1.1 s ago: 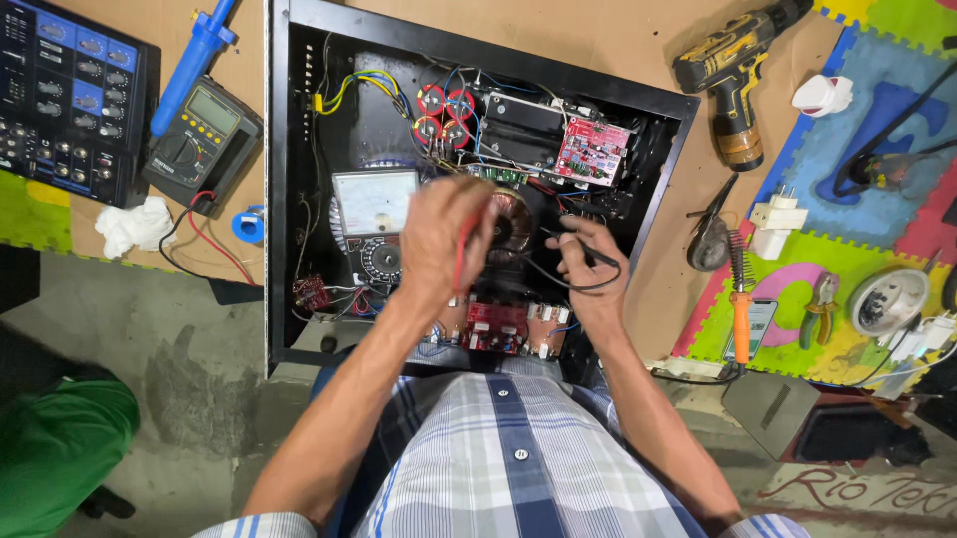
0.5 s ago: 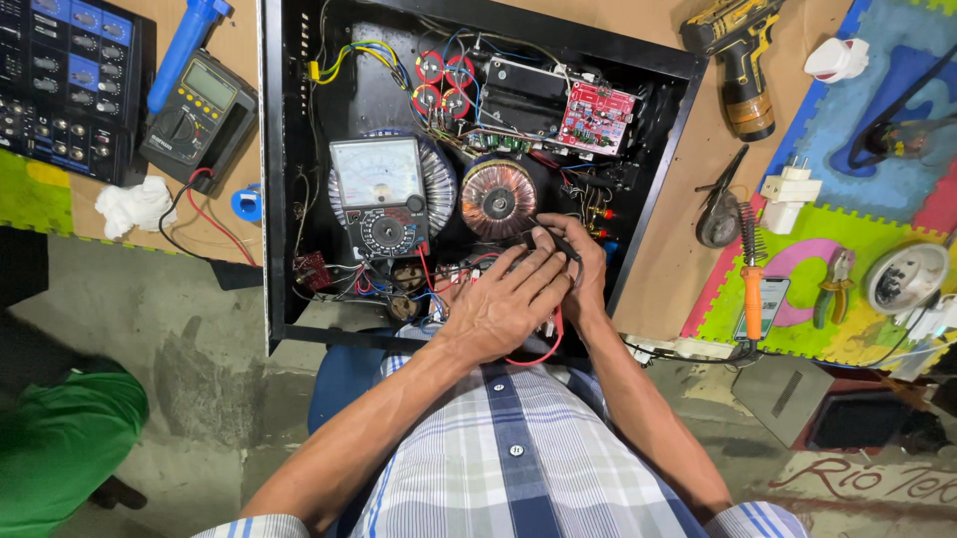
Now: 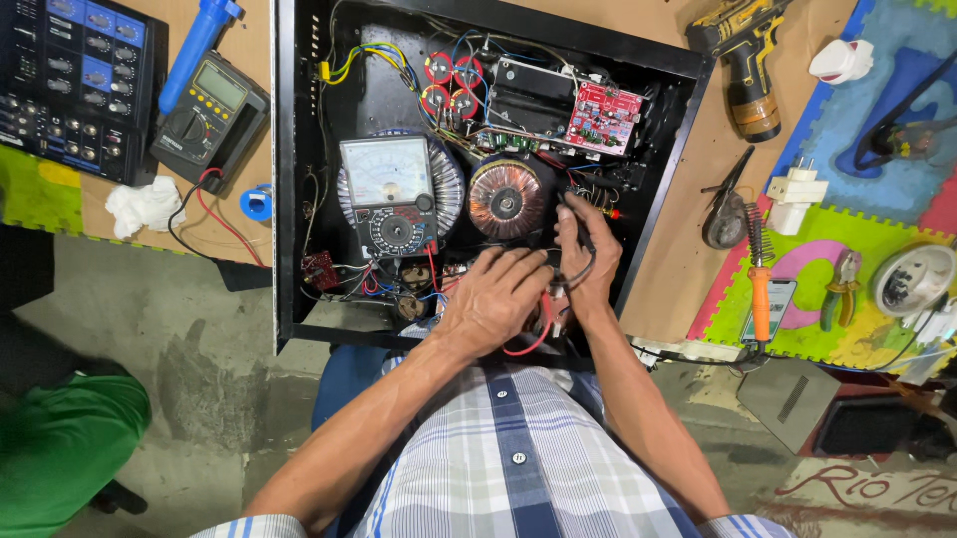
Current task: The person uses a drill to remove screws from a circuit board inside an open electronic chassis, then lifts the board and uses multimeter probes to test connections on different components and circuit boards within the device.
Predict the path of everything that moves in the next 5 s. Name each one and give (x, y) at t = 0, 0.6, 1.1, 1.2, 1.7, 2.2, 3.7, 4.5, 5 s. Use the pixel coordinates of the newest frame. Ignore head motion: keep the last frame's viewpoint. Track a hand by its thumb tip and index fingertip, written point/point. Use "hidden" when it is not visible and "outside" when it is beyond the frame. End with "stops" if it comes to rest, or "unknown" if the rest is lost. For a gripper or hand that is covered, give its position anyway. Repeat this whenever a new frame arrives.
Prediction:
red multimeter probe: (547, 302) (511, 277) (511, 271) (513, 268) (531, 206) (568, 204) (566, 196) (559, 189) (559, 190)
black multimeter probe: (579, 226) (564, 184) (561, 180) (562, 179) (595, 198) (604, 190) (591, 187) stops
left hand: (544, 289)/(552, 270) (511, 271)/(521, 255) (518, 259)/(524, 244) (519, 258)/(525, 241) (546, 202)/(551, 184) (567, 198)/(584, 159) (562, 199)/(571, 161) (560, 191)/(562, 152) (560, 190)/(562, 152)
right hand: (565, 213)/(566, 194) (556, 174)/(559, 153) (557, 174)/(559, 152) (559, 175)/(560, 153) (585, 189)/(593, 175) (595, 179)/(604, 168) (582, 180)/(588, 165) stops

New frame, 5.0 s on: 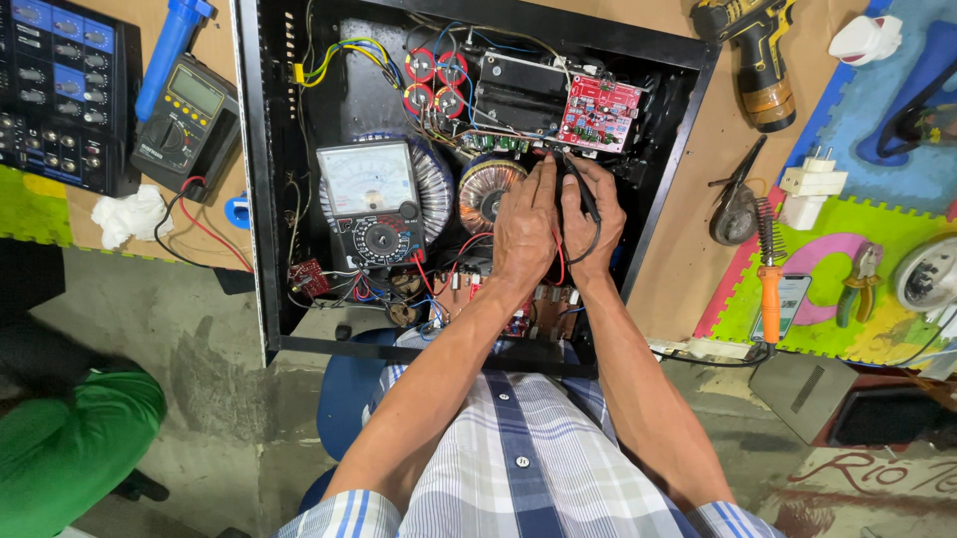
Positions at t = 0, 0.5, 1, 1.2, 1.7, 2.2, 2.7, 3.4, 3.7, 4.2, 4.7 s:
red multimeter probe: (550, 194) (551, 198) (558, 174) (566, 169) (556, 167) (568, 163) (574, 158) (586, 160) stops
black multimeter probe: (580, 185) (588, 192) (608, 182) (613, 178) (604, 174) (606, 175) (639, 158) stops
left hand: (552, 194)/(553, 154) (552, 202)/(559, 163) (571, 176)/(571, 151) (580, 171)/(580, 144) (565, 172)/(567, 148) (584, 160)/(586, 136) (590, 156)/(591, 137) (592, 160)/(596, 139) (588, 160)/(593, 138) (594, 151)/(597, 138) (594, 152)/(596, 138)
right hand: (570, 178)/(574, 164) (577, 181)/(585, 165) (597, 163)/(603, 137) (601, 164)/(608, 135) (591, 161)/(599, 133) (599, 164)/(604, 140) (620, 145)/(627, 132) stops

